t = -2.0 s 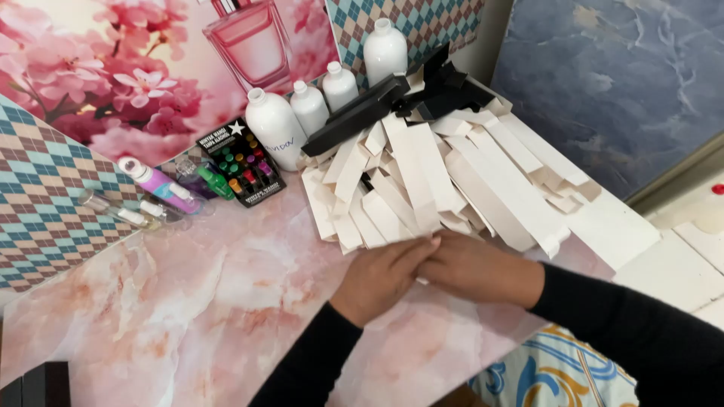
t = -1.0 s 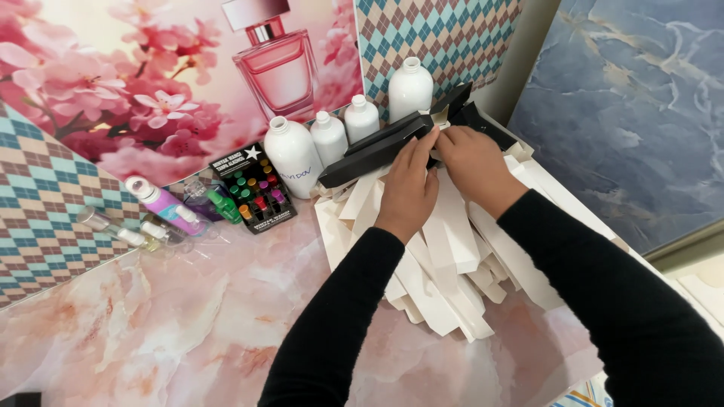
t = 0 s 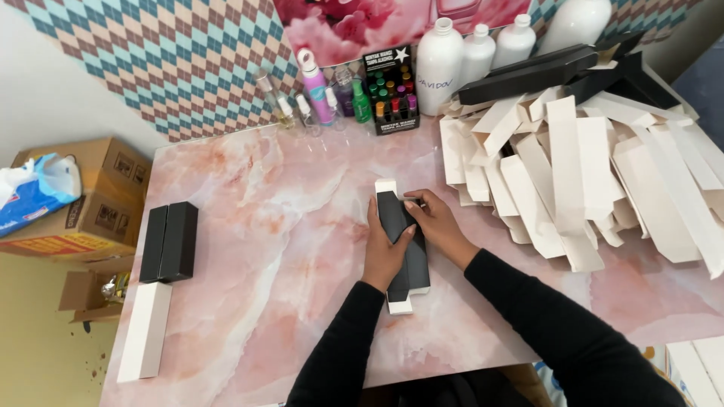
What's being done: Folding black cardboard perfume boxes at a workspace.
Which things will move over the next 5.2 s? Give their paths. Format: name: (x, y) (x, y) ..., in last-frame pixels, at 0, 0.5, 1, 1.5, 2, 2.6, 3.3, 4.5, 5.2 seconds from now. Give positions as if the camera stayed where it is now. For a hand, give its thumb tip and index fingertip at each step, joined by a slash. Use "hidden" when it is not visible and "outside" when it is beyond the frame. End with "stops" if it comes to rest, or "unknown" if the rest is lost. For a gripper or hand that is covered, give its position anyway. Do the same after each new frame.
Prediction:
left hand: (413, 223)/(368, 193) (407, 239)/(403, 210) (397, 232)/(398, 207) (407, 232)/(404, 209) (407, 231)/(404, 208) (407, 231)/(403, 207) (409, 229)/(403, 202) (387, 218)/(378, 193) (408, 239)/(386, 207)
right hand: (408, 202)/(404, 196) (418, 206)/(420, 199) (411, 220)/(411, 212) (415, 211)/(418, 208) (419, 223)/(420, 220) (425, 260)/(428, 259) (430, 270)/(430, 265) (393, 247)/(385, 239) (404, 214)/(405, 209)

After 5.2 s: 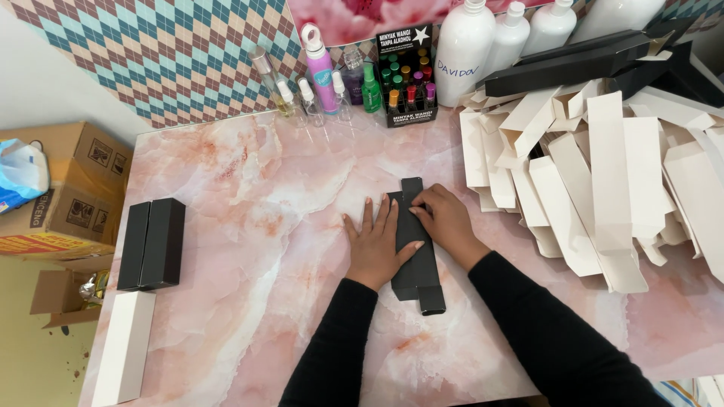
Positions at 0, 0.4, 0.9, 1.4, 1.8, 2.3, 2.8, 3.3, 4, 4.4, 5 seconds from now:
black cardboard perfume box with white inside: (416, 249) (414, 248) (411, 245) (412, 246) (415, 247) (413, 247) (414, 246) (415, 246) (405, 245) (411, 255) (414, 267)
left hand: (420, 241)/(394, 204) (406, 226)/(393, 201) (399, 226)/(392, 199) (411, 228)/(391, 200) (413, 229)/(405, 202) (412, 229)/(404, 202) (413, 229)/(404, 201) (414, 228)/(406, 201) (394, 219)/(396, 205) (406, 232)/(403, 225) (404, 223)/(394, 201)
right hand: (414, 211)/(415, 206) (404, 203)/(408, 201) (406, 228)/(412, 228) (417, 285)/(423, 287) (426, 243)/(430, 241) (425, 199)/(429, 199) (432, 243)/(437, 241) (441, 285)/(445, 286) (400, 234)/(390, 221) (418, 207)/(414, 193) (415, 218)/(417, 222)

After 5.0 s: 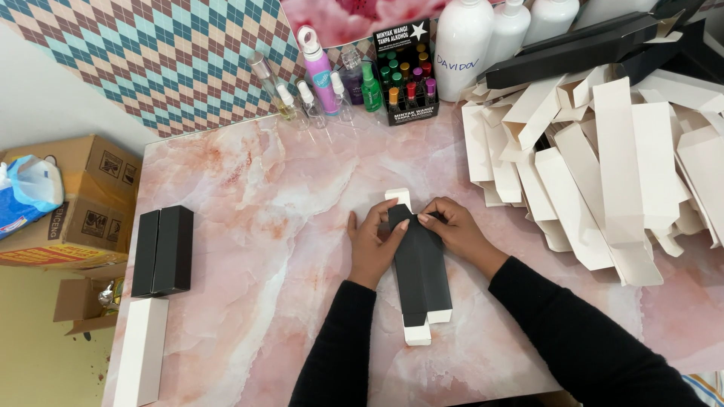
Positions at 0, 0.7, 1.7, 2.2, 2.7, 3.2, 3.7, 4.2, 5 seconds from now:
black cardboard perfume box with white inside: (420, 267) (424, 271) (424, 275) (425, 279) (420, 276) (412, 202) (404, 236) (413, 255) (420, 264)
left hand: (408, 224)/(397, 202) (407, 225)/(398, 212) (417, 228)/(403, 240) (416, 236)/(410, 207) (416, 237)/(400, 206) (426, 254)/(398, 209) (410, 239)/(402, 223) (407, 234)/(385, 189) (413, 228)/(409, 222)
right hand: (419, 217)/(422, 222) (416, 217)/(413, 200) (420, 216)/(424, 224) (417, 221)/(422, 229) (419, 217)/(423, 223) (468, 182)/(465, 192) (414, 226)/(419, 215) (419, 226)/(421, 190) (422, 220)/(428, 191)

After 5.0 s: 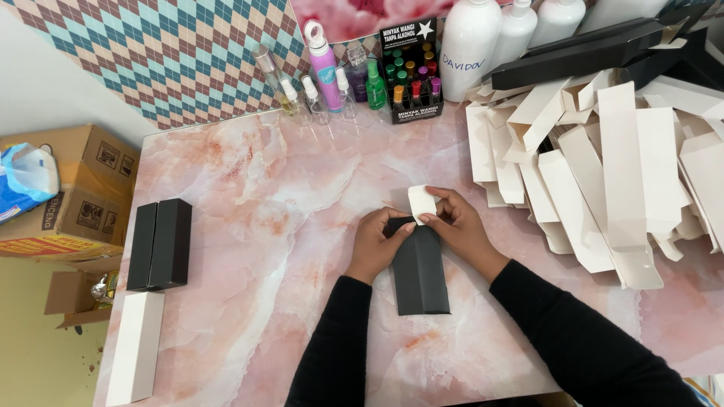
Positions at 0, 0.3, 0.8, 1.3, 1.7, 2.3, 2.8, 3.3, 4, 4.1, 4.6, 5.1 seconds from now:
black cardboard perfume box with white inside: (420, 262) (419, 265) (422, 264) (423, 263) (418, 250) (416, 244) (415, 242) (404, 220) (391, 207) (391, 206) (409, 215) (415, 227)
left hand: (414, 226)/(410, 220) (414, 223)/(409, 221) (414, 225)/(407, 221) (419, 230)/(408, 218) (404, 219)/(392, 205) (401, 224)/(407, 223) (414, 227)/(410, 227) (409, 222)/(408, 217) (389, 214)/(387, 208) (390, 214)/(384, 200) (403, 220)/(377, 185) (408, 226)/(410, 202)
right hand: (423, 218)/(429, 189) (421, 214)/(424, 221) (421, 217)/(423, 219) (423, 216)/(422, 214) (420, 220)/(427, 230) (422, 227)/(433, 204) (428, 208)/(438, 229) (422, 219)/(435, 236) (416, 225)/(433, 237) (417, 224)/(434, 237) (425, 218)/(423, 222) (430, 209)/(437, 210)

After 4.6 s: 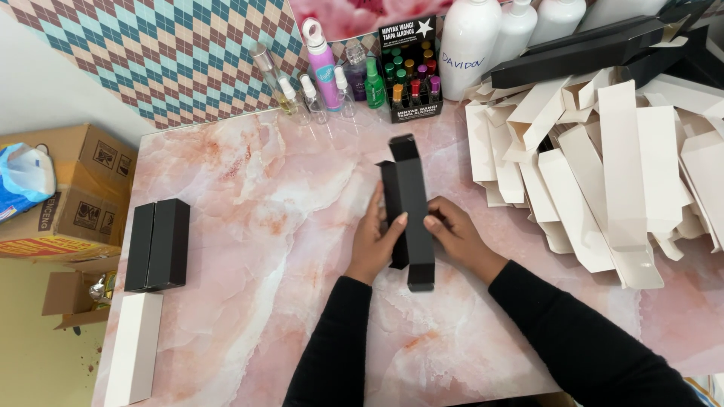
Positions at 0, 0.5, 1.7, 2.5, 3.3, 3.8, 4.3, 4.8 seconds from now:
black cardboard perfume box with white inside: (409, 214) (415, 225) (419, 272) (423, 268) (426, 267) (410, 252) (410, 225) (413, 226)
left hand: (403, 219)/(377, 184) (408, 225)/(410, 201) (424, 239)/(414, 220) (410, 225)/(410, 212) (423, 236)/(413, 203) (403, 213)/(386, 188) (407, 220)/(399, 191) (414, 232)/(413, 217)
right hand: (425, 217)/(423, 220) (430, 208)/(437, 209) (426, 212)/(424, 213) (424, 215)/(419, 207) (427, 212)/(424, 210) (425, 218)/(432, 192) (424, 213)/(429, 199) (428, 209)/(436, 207)

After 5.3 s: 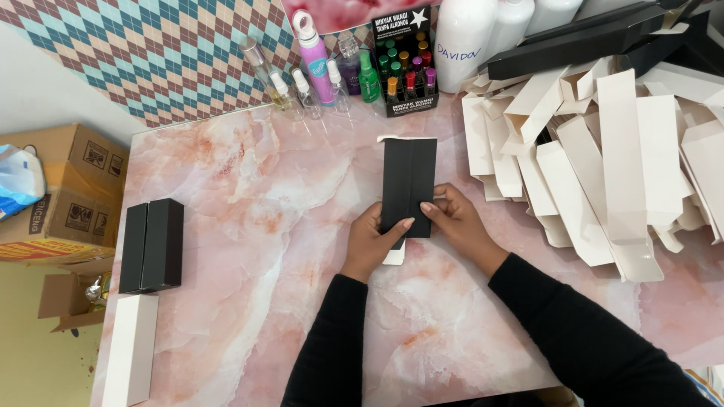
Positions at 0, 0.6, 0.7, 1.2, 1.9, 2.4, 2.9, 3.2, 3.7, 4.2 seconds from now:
black cardboard perfume box with white inside: (407, 189) (407, 199) (409, 196) (413, 229) (405, 208) (401, 222) (408, 236) (413, 253) (415, 246) (416, 264)
left hand: (409, 222)/(404, 211) (377, 207)/(395, 198) (375, 205)/(388, 188) (409, 221)/(399, 196) (405, 223)/(401, 204) (392, 212)/(391, 200) (398, 217)/(395, 201) (406, 223)/(401, 212) (411, 228)/(408, 208) (406, 222)/(387, 181)
right hand: (425, 204)/(425, 198) (425, 207)/(420, 185) (427, 203)/(422, 190) (427, 203)/(431, 223) (426, 208)/(430, 221) (408, 241)/(421, 235) (421, 212)/(433, 231) (422, 215)/(433, 230) (436, 199)/(437, 212) (422, 214)/(421, 204)

